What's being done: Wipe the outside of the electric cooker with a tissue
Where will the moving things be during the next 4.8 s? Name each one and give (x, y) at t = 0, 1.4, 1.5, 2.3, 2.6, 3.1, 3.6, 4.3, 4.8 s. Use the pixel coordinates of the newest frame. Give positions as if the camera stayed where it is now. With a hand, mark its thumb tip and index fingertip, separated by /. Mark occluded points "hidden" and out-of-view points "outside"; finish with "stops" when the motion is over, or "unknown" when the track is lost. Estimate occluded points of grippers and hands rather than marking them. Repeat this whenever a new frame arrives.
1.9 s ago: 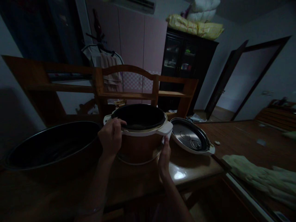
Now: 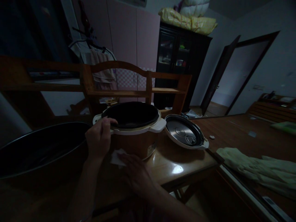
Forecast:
white tissue: (118, 158) (147, 145) (147, 148) (153, 143) (161, 137) (148, 145) (138, 140) (151, 145) hidden
right hand: (123, 176)/(119, 168) (136, 166)/(146, 145) (137, 167)/(147, 145) (138, 158)/(154, 140) (149, 147)/(160, 134) (128, 163)/(146, 143) (119, 163)/(135, 141) (135, 159)/(150, 144) unknown

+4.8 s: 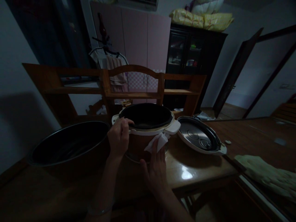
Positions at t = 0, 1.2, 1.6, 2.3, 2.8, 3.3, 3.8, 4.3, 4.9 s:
white tissue: hidden (157, 143) (152, 140) (164, 146) (170, 145) (149, 141) (147, 152) (147, 148) (154, 143)

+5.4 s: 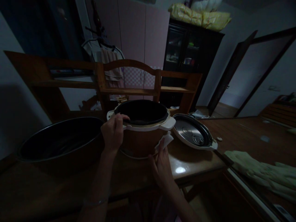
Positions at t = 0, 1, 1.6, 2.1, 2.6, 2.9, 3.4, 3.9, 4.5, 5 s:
white tissue: (165, 141) (153, 139) (148, 137) (143, 139) (143, 151) (143, 143) (161, 142) (169, 133) (143, 137) (123, 149)
right hand: (151, 154)/(165, 139) (141, 156)/(151, 138) (135, 158)/(145, 138) (131, 161)/(139, 140) (135, 171)/(140, 151) (135, 163)/(140, 144) (149, 156)/(160, 141) (161, 139)/(168, 129) (133, 158)/(138, 139) (128, 165)/(125, 157)

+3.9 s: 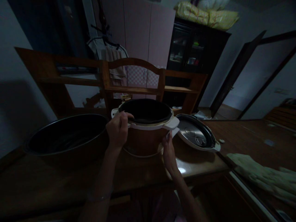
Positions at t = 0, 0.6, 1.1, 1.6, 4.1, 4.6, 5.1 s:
white tissue: (173, 133) (146, 135) (126, 147) (140, 160) hidden (201, 161) (193, 153)
brown electric cooker with white handles: (144, 128) (144, 128) (144, 129) (144, 129) (153, 130) (148, 130) (147, 130)
left hand: (124, 114)/(134, 118) (123, 113)/(134, 118) (122, 111)/(135, 118) (124, 111)/(134, 118) (145, 116)/(142, 124) (135, 115)/(138, 122) (137, 119)/(140, 119)
right hand: (164, 139)/(171, 129) (135, 156)/(142, 138) (131, 163)/(128, 155) (147, 166)/(139, 163) unknown

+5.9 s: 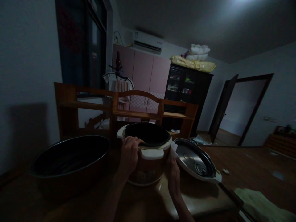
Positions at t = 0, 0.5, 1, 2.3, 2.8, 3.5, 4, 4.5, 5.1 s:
white tissue: (173, 147) (174, 146) (172, 152) (155, 165) (136, 171) (170, 162) (159, 164) (142, 171) (153, 170)
right hand: (172, 159)/(170, 150) (172, 156)/(169, 148) (168, 163)/(166, 153) (148, 178)/(155, 163) (133, 188)/(132, 170) (161, 170)/(168, 158) (142, 182)/(158, 162) (135, 197)/(139, 173) (141, 190)/(154, 168)

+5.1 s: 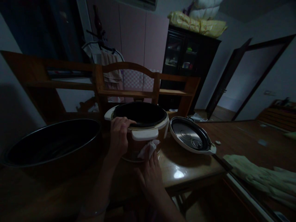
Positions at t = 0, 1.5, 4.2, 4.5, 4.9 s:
white tissue: (149, 149) (166, 139) (168, 136) (171, 126) (168, 132)
right hand: (138, 167)/(149, 148) (152, 149)/(164, 138) (164, 141)/(168, 130) (167, 135)/(170, 123) (166, 141)/(168, 129)

